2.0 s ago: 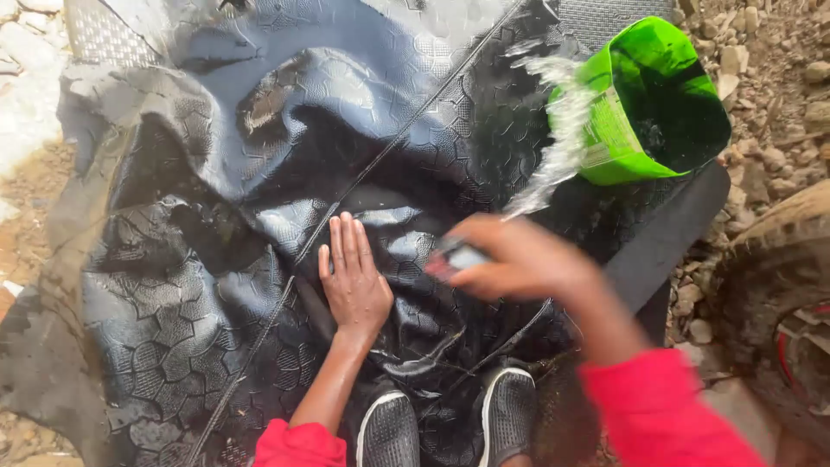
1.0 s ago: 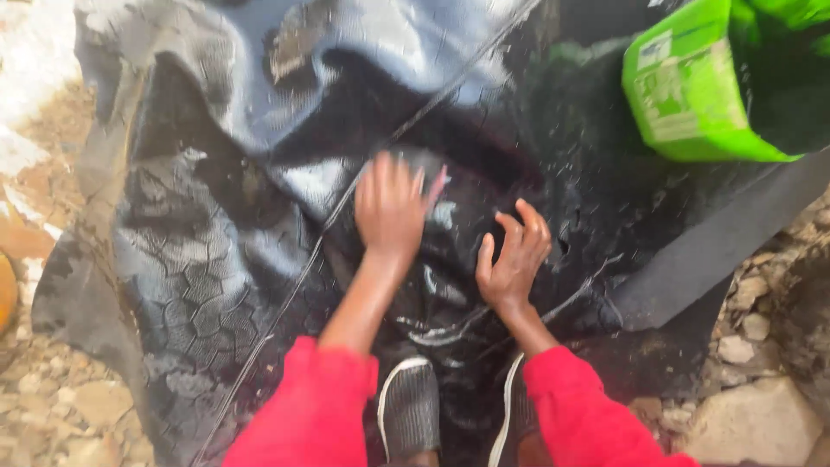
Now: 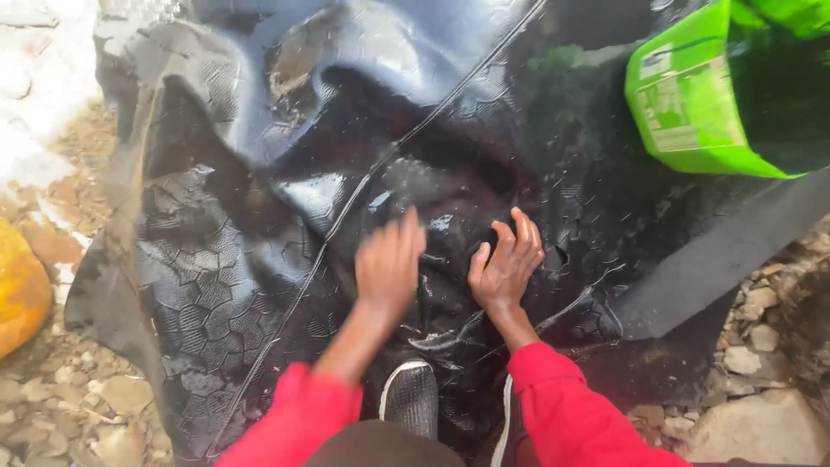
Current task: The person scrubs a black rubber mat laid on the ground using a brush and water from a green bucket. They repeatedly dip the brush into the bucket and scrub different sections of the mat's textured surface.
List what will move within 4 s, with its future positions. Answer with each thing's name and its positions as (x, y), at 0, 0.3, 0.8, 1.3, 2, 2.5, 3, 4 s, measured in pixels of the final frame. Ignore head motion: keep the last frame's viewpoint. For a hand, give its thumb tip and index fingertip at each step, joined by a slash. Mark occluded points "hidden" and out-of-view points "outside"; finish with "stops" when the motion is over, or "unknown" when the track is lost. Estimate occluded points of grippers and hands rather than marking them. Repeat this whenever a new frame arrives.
small scrub brush with pink bristles: (405, 240) (415, 238) (432, 235) (449, 233) (436, 223) (441, 220) (465, 230) (485, 220)
left hand: (422, 230)/(412, 208) (436, 342)/(432, 321) (457, 338)/(428, 306) (471, 227)/(457, 202) (458, 226)/(447, 213) (451, 220)/(457, 199) (481, 239)/(479, 215) (495, 221)/(501, 219)
right hand: (486, 244)/(494, 226) (485, 243)/(489, 225) (479, 248)/(490, 225) (487, 245)/(492, 228) (556, 263)/(563, 248) (568, 273)/(582, 262) (569, 276)/(586, 262) (561, 274)/(576, 263)

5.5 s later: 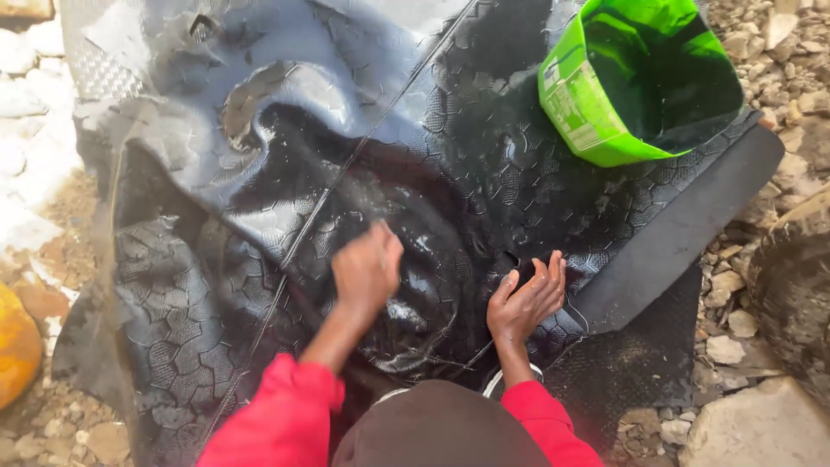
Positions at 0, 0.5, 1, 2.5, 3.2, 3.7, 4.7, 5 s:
small scrub brush with pink bristles: (380, 244) (316, 145) (304, 189) (356, 297) (316, 171) (303, 153) (300, 152) (362, 350)
left hand: (398, 239)/(386, 233) (330, 143)/(314, 129) (322, 187)/(314, 188) (373, 292)/(364, 279) (335, 172)/(321, 149) (322, 154)/(310, 135) (321, 151)/(307, 131) (380, 358)/(374, 347)

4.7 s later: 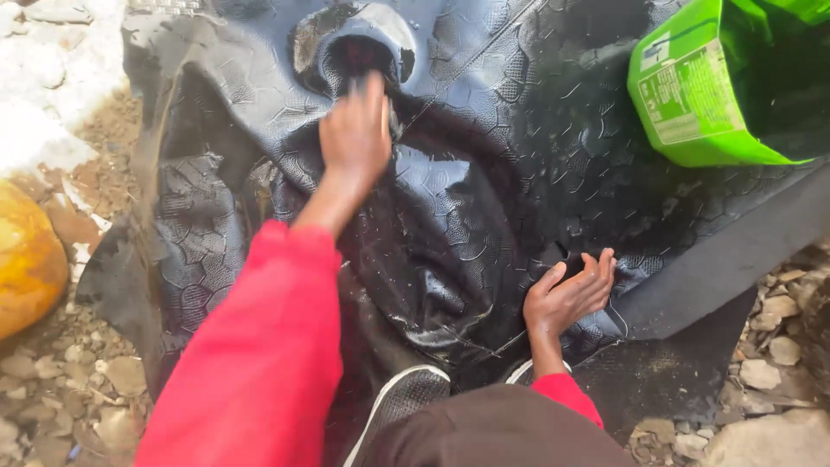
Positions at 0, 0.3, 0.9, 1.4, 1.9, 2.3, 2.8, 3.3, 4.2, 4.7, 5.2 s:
small scrub brush with pink bristles: (362, 96) (392, 316) (403, 284) (447, 267) (421, 249) (387, 315) (379, 325) (427, 317) (443, 248) (427, 255) (424, 241)
left hand: (384, 99)/(374, 74) (410, 327)/(405, 315) (425, 290)/(419, 271) (468, 273)/(461, 253) (436, 264)/(433, 250) (400, 321)/(397, 325) (389, 331)/(392, 317) (439, 324)/(442, 309) (456, 256)/(453, 239) (433, 278)/(435, 242) (440, 246)/(432, 228)

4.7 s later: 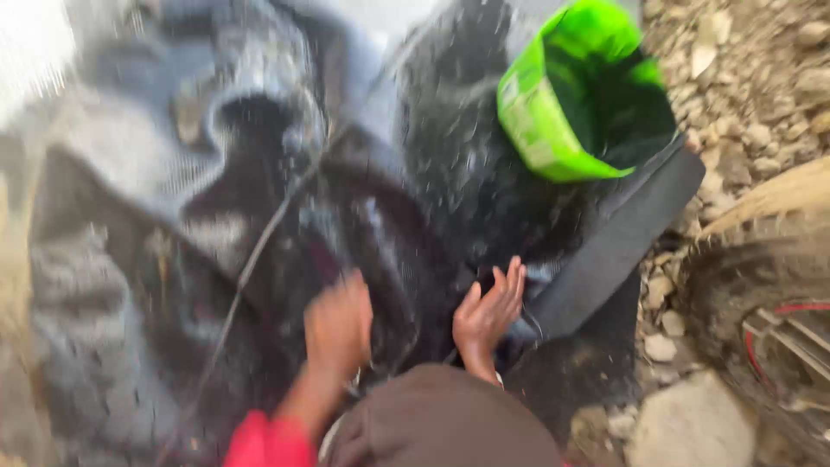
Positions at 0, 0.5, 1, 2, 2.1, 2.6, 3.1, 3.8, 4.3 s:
small scrub brush with pink bristles: (348, 288) (340, 276) (357, 280) (369, 249) (376, 314) (351, 325) (345, 316) (445, 289) (612, 103)
left hand: (358, 310)/(354, 274) (356, 277)/(346, 261) (376, 284)/(369, 266) (386, 245)/(377, 230) (395, 309)/(385, 296) (345, 292)/(344, 265) (350, 281)/(348, 246) (355, 239)/(328, 193) (353, 239)/(326, 191)
right hand: (480, 284)/(495, 269) (479, 285)/(496, 270) (477, 287)/(494, 273) (480, 288)/(494, 275) (481, 290)/(494, 275) (469, 295)/(488, 277) (338, 344)/(356, 291) (451, 309)/(456, 267) (604, 95)/(617, 79)

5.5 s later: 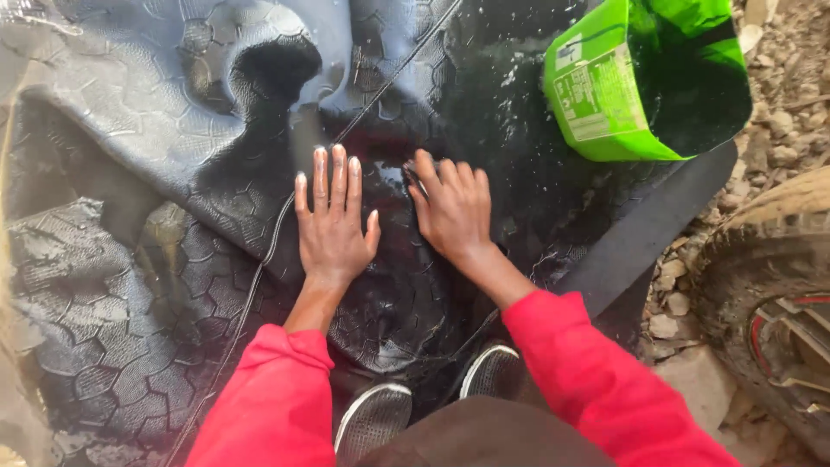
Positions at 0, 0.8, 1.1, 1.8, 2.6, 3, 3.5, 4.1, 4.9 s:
small scrub brush with pink bristles: (418, 179) (442, 200) (415, 70) (497, 183) (484, 102) (503, 142) (505, 137) (496, 170) (495, 101)
left hand: (375, 213)/(357, 163) (379, 213)/(359, 162) (384, 214)/(365, 164) (381, 218)/(366, 167) (379, 218)/(365, 167) (381, 218)/(361, 164) (383, 219)/(361, 167) (381, 219)/(365, 169) (385, 220)/(372, 171)
right hand: (407, 186)/(416, 147) (429, 196)/(431, 166) (402, 84)/(408, 52) (479, 173)/(510, 158) (471, 106)/(490, 91) (494, 138)/(510, 125) (493, 148)/(506, 137) (484, 175)/(498, 148) (478, 110)/(504, 99)

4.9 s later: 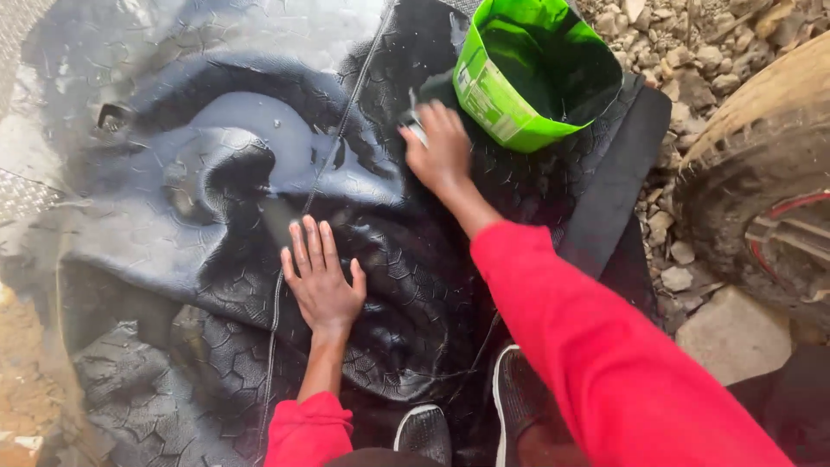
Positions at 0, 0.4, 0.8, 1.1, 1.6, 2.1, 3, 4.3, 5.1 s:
small scrub brush with pink bristles: (418, 127) (454, 181) (575, 186) (538, 197) (574, 165) (654, 52) (376, 278) (382, 308) (419, 176)
left hand: (356, 258)/(326, 221) (352, 260)/(324, 221) (354, 259)/(326, 223) (353, 256)/(324, 221) (354, 256)/(327, 220) (352, 256)/(323, 219) (367, 262)/(323, 221) (376, 291)/(357, 261) (355, 319)/(338, 286)
right hand: (406, 140)/(424, 123) (442, 183)/(461, 174) (558, 189)/(578, 185) (526, 194)/(546, 188) (550, 174)/(578, 160) (621, 74)/(648, 41) (386, 297)/(373, 257) (398, 319)/(370, 291) (419, 189)/(427, 155)

